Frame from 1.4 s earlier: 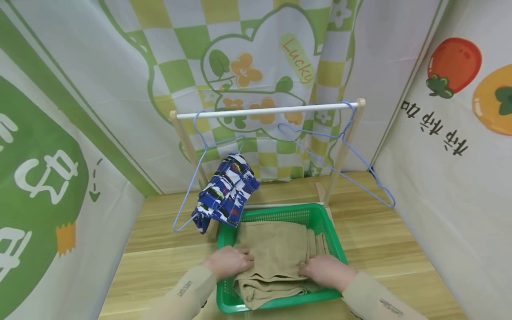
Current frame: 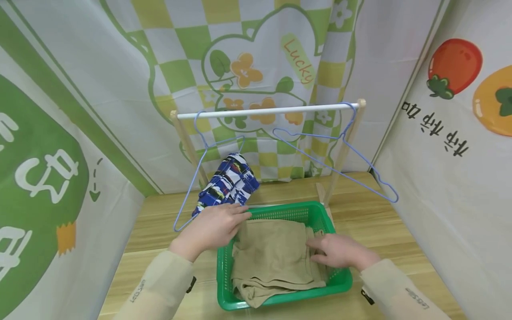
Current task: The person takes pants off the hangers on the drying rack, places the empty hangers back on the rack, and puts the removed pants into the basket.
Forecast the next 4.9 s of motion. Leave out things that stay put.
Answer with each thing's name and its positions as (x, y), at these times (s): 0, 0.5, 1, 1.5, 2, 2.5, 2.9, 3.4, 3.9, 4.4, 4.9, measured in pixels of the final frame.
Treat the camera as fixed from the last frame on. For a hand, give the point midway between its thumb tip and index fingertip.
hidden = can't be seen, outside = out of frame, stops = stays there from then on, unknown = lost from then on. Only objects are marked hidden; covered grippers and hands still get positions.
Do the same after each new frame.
blue and white patterned pants: (228, 190) (228, 190) (228, 190) (228, 190) (228, 190) (228, 190) (230, 191) (238, 187) (257, 185) (265, 186) (268, 187)
blue wire hanger: (207, 150) (207, 150) (207, 150) (207, 150) (207, 150) (207, 150) (209, 148) (214, 145) (225, 138) (227, 139) (227, 142)
left hand: (239, 217) (209, 179) (191, 174) (189, 182) (189, 195) (187, 199) (186, 198) (190, 195) (201, 190) (207, 194) (207, 199)
right hand: (300, 248) (300, 233) (302, 223) (301, 218) (298, 217) (291, 217) (286, 215) (277, 212) (274, 210) stops

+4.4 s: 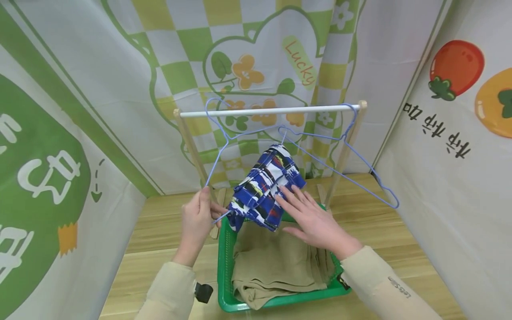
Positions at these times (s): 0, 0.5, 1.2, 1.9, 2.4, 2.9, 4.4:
blue and white patterned pants: (266, 188) (270, 189) (272, 197) (277, 199) (282, 199) (285, 199) (290, 204)
blue wire hanger: (229, 140) (229, 143) (233, 150) (239, 154) (241, 155) (246, 155) (253, 160)
left hand: (208, 196) (209, 200) (212, 208) (217, 210) (221, 210) (224, 211) (230, 213)
right hand: (273, 211) (272, 212) (267, 221) (261, 226) (257, 222) (254, 217) (261, 209)

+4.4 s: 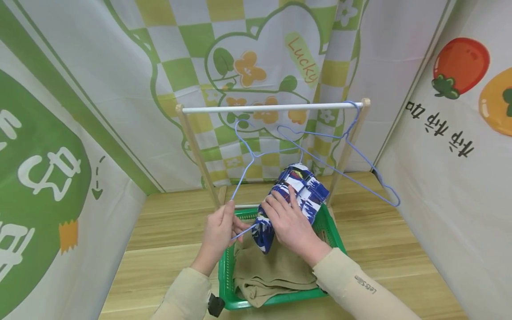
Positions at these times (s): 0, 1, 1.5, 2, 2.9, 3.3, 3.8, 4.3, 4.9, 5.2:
blue wire hanger: (255, 157) (260, 162) (262, 164) (263, 164) (257, 170) (255, 170) (254, 169) (252, 170) (248, 169) (243, 166)
left hand: (231, 211) (235, 215) (235, 215) (235, 216) (228, 221) (227, 220) (226, 220) (224, 220) (220, 219) (218, 213)
right hand: (263, 207) (271, 205) (276, 203) (279, 201) (293, 185) (294, 183) (294, 181) (298, 181) (302, 181) (303, 182)

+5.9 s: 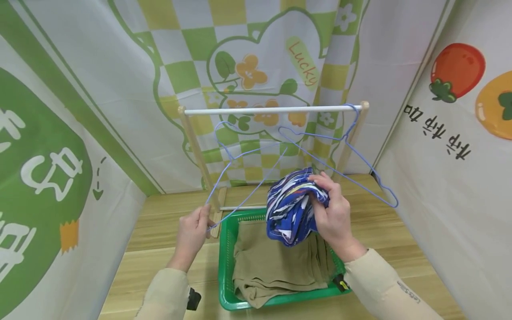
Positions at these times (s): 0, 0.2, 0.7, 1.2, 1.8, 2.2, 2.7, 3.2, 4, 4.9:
blue and white patterned pants: (294, 207) (296, 208) (295, 209) (294, 211) (293, 212) (292, 213) (293, 213) (289, 210) (275, 214) (272, 212)
blue wire hanger: (234, 160) (231, 156) (231, 145) stops
left hand: (205, 213) (203, 210) (204, 200) (205, 196) (204, 190) (243, 205) (279, 221) (266, 209) (257, 197) (251, 194)
right hand: (305, 185) (306, 186) (306, 188) (305, 190) (304, 191) (302, 191) (298, 192) (294, 197) (278, 202) (279, 211)

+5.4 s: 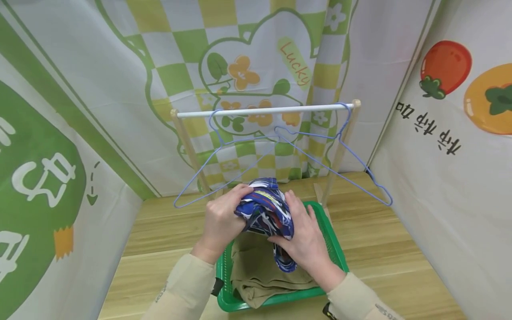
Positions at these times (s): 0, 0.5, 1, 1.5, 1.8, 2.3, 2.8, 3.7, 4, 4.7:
blue and white patterned pants: (266, 213) (264, 210) (266, 211) (270, 209) (273, 211) (278, 217) (276, 209) (274, 226) (273, 229) (273, 233)
left hand: (245, 195) (243, 190) (242, 193) (244, 205) (244, 217) (248, 229) (237, 218) (240, 236) (240, 240) (240, 248)
right hand: (271, 216) (261, 235) (279, 218) (295, 205) (298, 201) (297, 201) (295, 201) (289, 228) (289, 233) (292, 239)

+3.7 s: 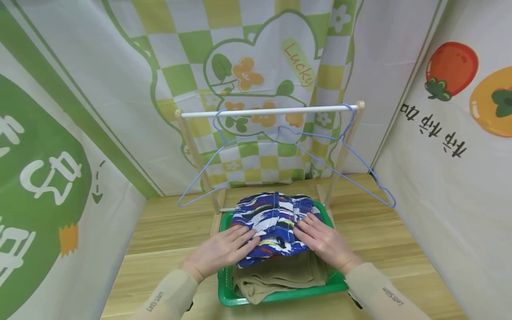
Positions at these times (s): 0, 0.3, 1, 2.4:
blue and white patterned pants: (276, 227) (275, 229) (276, 234) (276, 241)
left hand: (242, 237) (242, 240) (242, 248) (238, 261)
right hand: (292, 229) (292, 234) (294, 240) (296, 249)

